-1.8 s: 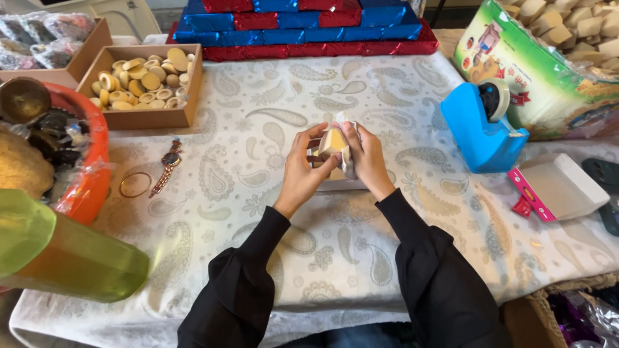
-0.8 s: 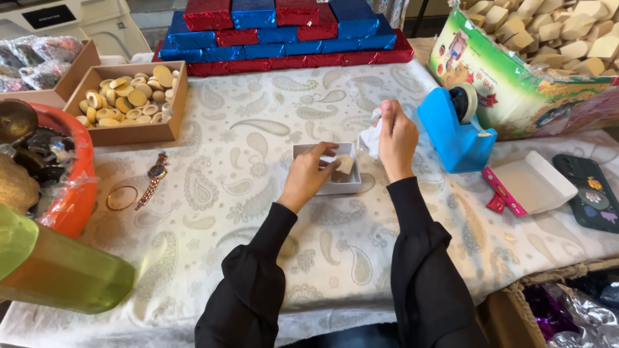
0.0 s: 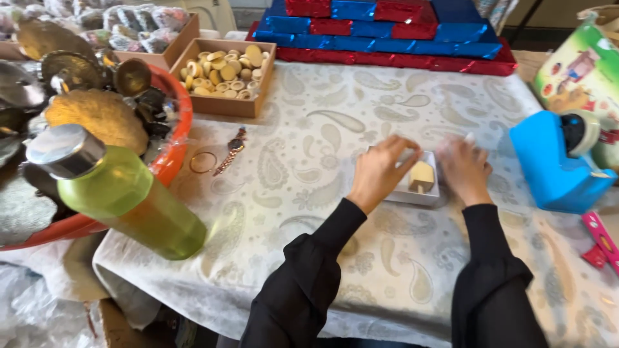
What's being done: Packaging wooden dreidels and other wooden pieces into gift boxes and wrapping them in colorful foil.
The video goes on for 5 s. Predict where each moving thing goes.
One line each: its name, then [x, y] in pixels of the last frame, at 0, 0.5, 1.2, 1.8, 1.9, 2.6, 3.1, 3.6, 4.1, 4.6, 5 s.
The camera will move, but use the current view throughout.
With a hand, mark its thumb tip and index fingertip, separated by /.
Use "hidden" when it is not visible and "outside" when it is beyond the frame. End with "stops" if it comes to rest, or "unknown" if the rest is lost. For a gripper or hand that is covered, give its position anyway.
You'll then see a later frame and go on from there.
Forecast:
white wiping cloth: [468, 142] [457, 148] [457, 148] [457, 148] [457, 148] [457, 148] [457, 148] [457, 148] [457, 148] [466, 205] [433, 200]
round wooden disc: hidden hidden hidden hidden hidden hidden hidden hidden hidden [326, 121] [348, 225]
left hand: [418, 155]/[414, 151] [265, 88]/[266, 87] [254, 96]/[244, 92] [246, 97]/[250, 94] [247, 98]/[250, 94] [252, 91]/[247, 89] [256, 81]/[249, 74] [250, 89]/[250, 72] [258, 71]/[251, 68] [330, 128]/[310, 114] [342, 233]/[354, 217]
right hand: [439, 156]/[453, 142] [458, 173]/[452, 158] [458, 186]/[448, 170] [457, 179]/[448, 164] [457, 178]/[448, 164] [454, 179]/[445, 164] [457, 178]/[447, 164] [456, 184]/[447, 169] [457, 187]/[449, 172] [460, 186]/[462, 185] [400, 222]/[408, 220]

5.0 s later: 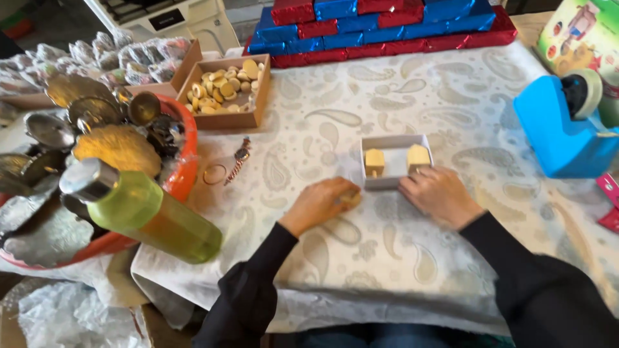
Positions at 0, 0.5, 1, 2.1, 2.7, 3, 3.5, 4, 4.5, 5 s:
white wiping cloth: [432, 162] [383, 157] [394, 161] [400, 157] [399, 150] [385, 166] [403, 150] [389, 162] [413, 155] [391, 157]
round wooden disc: [352, 198] [366, 157] hidden [374, 148] [387, 155] [383, 154] [377, 151] [379, 154] [381, 156] [374, 152]
left hand: [348, 207]/[357, 190] [375, 165]/[376, 139] [379, 167]/[373, 146] [381, 161]/[354, 142] [389, 172]/[366, 152] [379, 170]/[368, 140] [383, 164]/[361, 140] [381, 167]/[370, 140] [388, 169]/[363, 144] [378, 168]/[365, 137]
right hand: [404, 189]/[411, 187] [403, 131]/[378, 124] [391, 147]/[384, 136] [420, 131]/[405, 146] [400, 139]/[405, 124] [381, 159]/[377, 149] [399, 137]/[398, 126] [387, 152]/[384, 139] [389, 149]/[400, 135] [381, 153]/[380, 128]

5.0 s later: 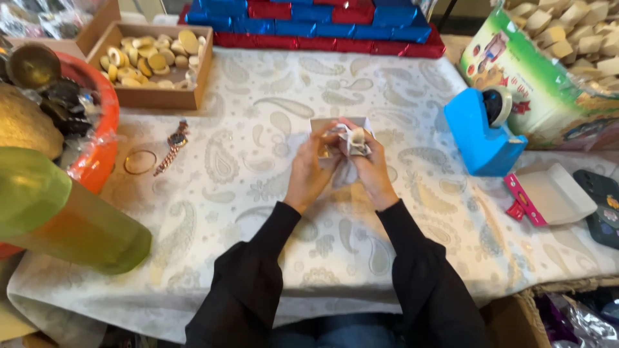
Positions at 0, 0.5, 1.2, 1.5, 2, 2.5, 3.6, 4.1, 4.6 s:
white wiping cloth: [351, 148] [364, 141] [362, 150] [367, 150] [368, 149] [346, 151] [362, 152] [348, 149] [363, 149]
left hand: [341, 157]/[333, 123] [339, 145]/[333, 117] [339, 150]/[333, 124] [338, 148]/[333, 135] [342, 152]/[336, 126] [334, 156]/[337, 133] [343, 157]/[338, 128] [343, 163]/[341, 135] [343, 150]/[337, 129]
right hand: [342, 143]/[342, 116] [354, 136]/[355, 125] [346, 143]/[347, 120] [350, 134]/[353, 124] [350, 139]/[351, 126] [339, 161]/[339, 125] [352, 142]/[349, 125] [345, 158]/[342, 123] [349, 141]/[352, 133]

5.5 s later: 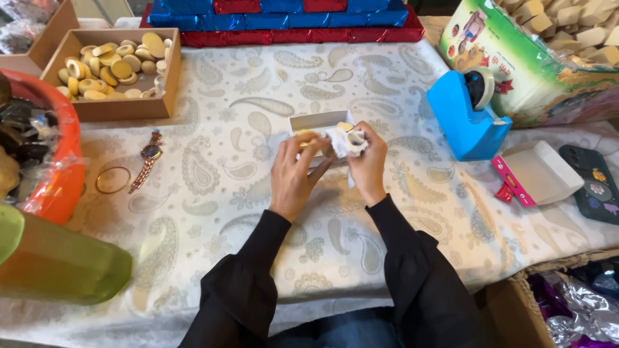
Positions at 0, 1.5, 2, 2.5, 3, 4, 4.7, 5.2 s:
white wiping cloth: [347, 143] [350, 141] [334, 144] [331, 145] [327, 154] [379, 128] [364, 135] [351, 124]
round wooden disc: hidden hidden hidden hidden hidden hidden [282, 176] [326, 146]
left hand: [329, 158]/[325, 137] [321, 150]/[324, 130] [320, 153]/[318, 140] [320, 153]/[293, 142] [311, 160]/[313, 134] [318, 139]/[311, 126] [293, 133]/[284, 126] [335, 154]/[326, 125]
right hand: [350, 140]/[353, 140] [342, 130]/[344, 128] [331, 141]/[326, 118] [324, 144]/[331, 131] [331, 155]/[319, 128] [391, 112]/[381, 121] [358, 131]/[368, 128] [352, 119]/[365, 100]

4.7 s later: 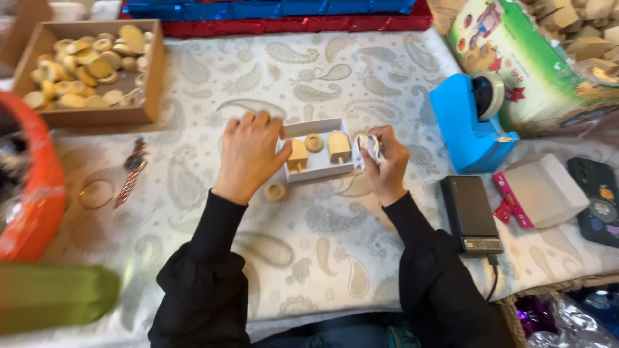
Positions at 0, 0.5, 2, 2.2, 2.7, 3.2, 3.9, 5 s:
white wiping cloth: [367, 149] [352, 136] [347, 158] [349, 157] [339, 160] [346, 160] [348, 156] [353, 158]
round wooden disc: [276, 191] [321, 170] [325, 157] [326, 157] [316, 159] [327, 154] [322, 152] [334, 153]
left hand: [288, 144]/[278, 135] [332, 176]/[322, 145] [331, 174]/[317, 142] [333, 175]/[319, 145] [323, 173]/[318, 145] [325, 172]/[319, 147] [319, 161]/[310, 146] [328, 170]/[324, 143]
right hand: [360, 144]/[371, 141] [354, 131]/[369, 110] [331, 156]/[331, 136] [336, 150]/[335, 138] [328, 157]/[332, 142] [330, 153]/[331, 138] [345, 154]/[344, 147] [346, 150]/[356, 150]

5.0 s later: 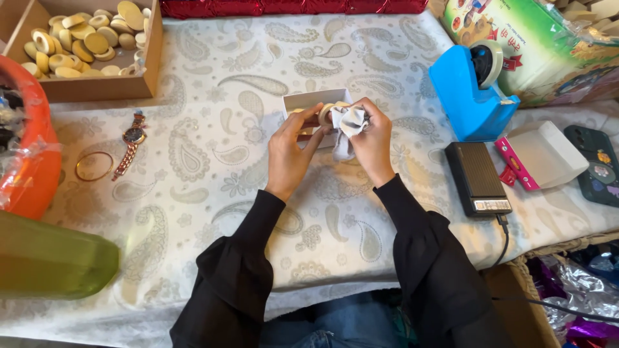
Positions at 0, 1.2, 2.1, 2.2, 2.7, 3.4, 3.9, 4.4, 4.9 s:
white wiping cloth: [347, 125] [342, 124] [334, 133] [341, 127] [349, 120] [348, 131] [346, 137] stops
round wooden disc: [329, 115] [326, 114] [325, 151] [324, 155] [323, 122] [322, 126] stops
left hand: [324, 131]/[319, 103] [312, 121]/[311, 105] [318, 136]/[316, 125] [321, 130]/[316, 123] [325, 138]/[318, 128] [323, 137]/[305, 112] [328, 147]/[322, 112] [325, 147]/[322, 127] [326, 146]/[318, 114]
right hand: [340, 117]/[350, 117] [332, 122]/[327, 97] [323, 125]/[316, 111] [331, 120]/[323, 106] [347, 106]/[342, 100] [330, 128]/[333, 112] [330, 134]/[331, 110] [328, 129]/[323, 104] [327, 132]/[322, 116]

